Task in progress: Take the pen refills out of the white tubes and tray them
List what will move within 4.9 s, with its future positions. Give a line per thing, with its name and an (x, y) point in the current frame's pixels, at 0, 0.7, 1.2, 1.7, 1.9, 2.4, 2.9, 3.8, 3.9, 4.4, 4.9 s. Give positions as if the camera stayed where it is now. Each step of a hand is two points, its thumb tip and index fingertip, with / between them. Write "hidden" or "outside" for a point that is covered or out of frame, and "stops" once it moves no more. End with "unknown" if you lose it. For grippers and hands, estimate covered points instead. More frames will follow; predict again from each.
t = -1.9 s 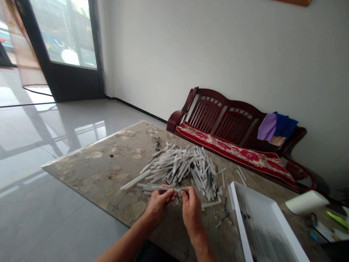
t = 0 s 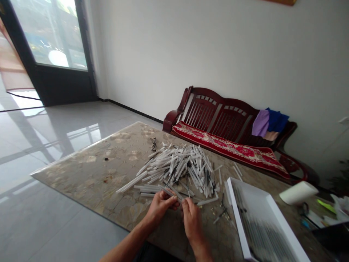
translucent white pen tube: (173, 194) (161, 186) (181, 202) (212, 201) (211, 202) (211, 203) (211, 198) (201, 205) (202, 207) (202, 221) (231, 209)
left hand: (179, 197)/(176, 198) (165, 190)/(166, 197) (178, 211)/(181, 215) (204, 192)/(207, 179) (200, 193)/(204, 182) (187, 188)/(188, 186) (195, 174)/(196, 178) (196, 202)/(193, 201) (197, 204)/(193, 203) (195, 219)/(196, 221) (196, 212)/(196, 203)
right hand: (182, 198)/(180, 209) (188, 192)/(185, 191) (181, 204)/(178, 204) (213, 200)/(208, 200) (213, 200)/(207, 199) (212, 202)/(207, 201) (211, 202)/(205, 200) (209, 214)/(203, 206) (209, 215)/(203, 208) (211, 228)/(205, 225) (236, 218)/(230, 214)

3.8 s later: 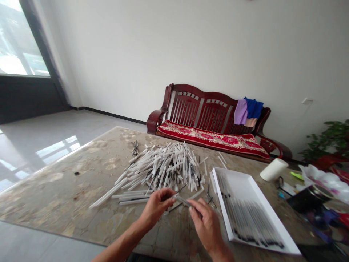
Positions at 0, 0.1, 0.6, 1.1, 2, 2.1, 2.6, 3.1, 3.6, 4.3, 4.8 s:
translucent white pen tube: (184, 201) (185, 202) (185, 216) (215, 198) hidden hidden hidden hidden hidden hidden hidden
translucent white pen tube: (194, 196) (194, 196) (194, 196) (194, 196) (190, 199) (190, 198) (170, 208) (160, 203) (157, 200) (153, 200) (160, 205)
thin dark pen refill: hidden hidden hidden hidden hidden hidden (208, 190) (208, 190) (208, 190) (178, 205) (175, 206)
left hand: (178, 199)/(176, 198) (178, 201)/(176, 200) (178, 216)/(180, 218) (179, 208)/(180, 199) (171, 216)/(175, 219) (171, 216)/(175, 220) (177, 208)/(178, 205) (162, 200)/(163, 200) (160, 197)/(158, 198) (157, 196)/(154, 200) (164, 203)/(162, 203)
right hand: (191, 208)/(186, 201) (192, 209)/(185, 203) (194, 221)/(187, 220) (220, 205)/(215, 203) (200, 196)/(196, 196) (198, 197)/(195, 197) (183, 206)/(181, 207) (192, 210)/(190, 211) (218, 199)/(214, 200) (188, 208)/(181, 208) (182, 206)/(176, 199)

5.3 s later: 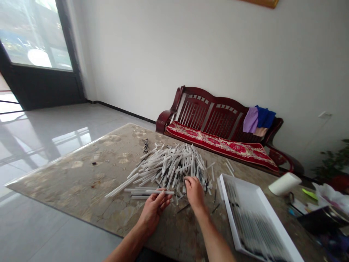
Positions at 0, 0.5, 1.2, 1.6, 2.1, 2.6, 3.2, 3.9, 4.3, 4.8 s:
translucent white pen tube: (160, 192) (161, 194) (162, 195) (163, 195) (166, 197) (173, 200) (173, 202) (174, 202) (169, 190) (174, 193)
left hand: (167, 193)/(164, 191) (168, 192)/(164, 192) (168, 194)/(166, 193) (169, 195)/(167, 194) (173, 198)/(170, 197) (181, 202)/(178, 202) (181, 203)/(178, 204) (182, 205)/(179, 207) (171, 194)/(173, 202) (170, 195)/(173, 192)
right hand: (187, 181)/(183, 179) (183, 180)/(182, 180) (179, 197)/(179, 196) (179, 197)/(178, 197) (182, 201)/(179, 202) (187, 204)/(184, 211) (188, 205)/(184, 215) (188, 206)/(182, 225) (188, 187)/(183, 188) (187, 188)/(183, 189)

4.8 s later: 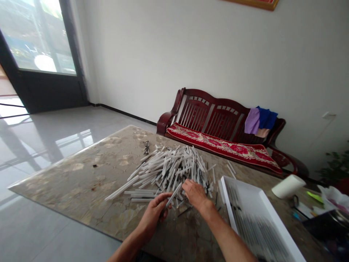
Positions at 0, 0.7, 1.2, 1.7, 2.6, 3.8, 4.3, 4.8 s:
translucent white pen tube: (173, 196) (182, 196) (183, 201) (187, 208) hidden hidden hidden hidden
translucent white pen tube: hidden hidden hidden hidden hidden (170, 200) (165, 195) (160, 193)
thin dark pen refill: hidden hidden hidden hidden hidden hidden (193, 200) (199, 192)
left hand: (170, 198)/(173, 195) (175, 203)/(175, 202) (176, 205)/(176, 204) (176, 212)/(178, 211) (174, 207)/(177, 208) (174, 208)/(178, 209) (171, 200)/(171, 206) (164, 192)/(164, 194)
right hand: (187, 190)/(183, 191) (197, 187)/(196, 185) (193, 196)/(193, 195) (195, 201)/(195, 200) unknown

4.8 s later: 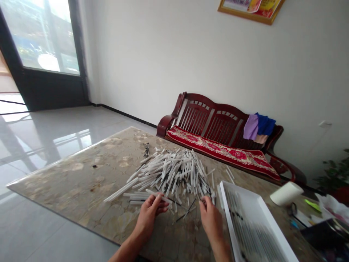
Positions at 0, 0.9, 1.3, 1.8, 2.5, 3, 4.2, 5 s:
translucent white pen tube: (159, 196) (165, 202) (163, 201) (164, 202) (163, 201) (165, 201) (166, 203) (166, 205)
thin dark pen refill: (198, 196) (174, 203) hidden hidden hidden hidden hidden hidden
left hand: (164, 195)/(163, 197) (171, 205)/(171, 206) (168, 201)/(165, 201) (168, 201)/(165, 201) (166, 201)/(165, 199) (166, 201)/(165, 200) (168, 202)/(167, 204) (171, 203)/(170, 207)
right hand: (199, 202)/(199, 199) (182, 212)/(178, 203) (195, 196)/(189, 190) (191, 192)/(187, 190) (179, 209)/(176, 205) (180, 206)/(179, 204) (179, 204)/(176, 211) (179, 208)/(177, 216)

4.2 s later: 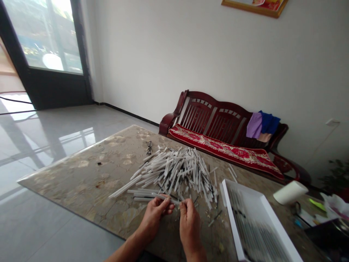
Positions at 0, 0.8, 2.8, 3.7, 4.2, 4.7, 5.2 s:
translucent white pen tube: (169, 200) (169, 201) (200, 206) (185, 207) (184, 216) (235, 216) (244, 212)
left hand: (171, 198)/(170, 201) (174, 200)/(173, 204) (183, 186)/(186, 186) (179, 196)/(175, 197) (179, 204)/(176, 205) (172, 200)/(172, 197) (168, 205)/(169, 206)
right hand: (182, 201)/(179, 208) (182, 204)/(180, 212) (207, 216)/(201, 214) (198, 221)/(192, 212) (192, 225)/(185, 227) (236, 208)/(230, 210) (248, 206)/(246, 210)

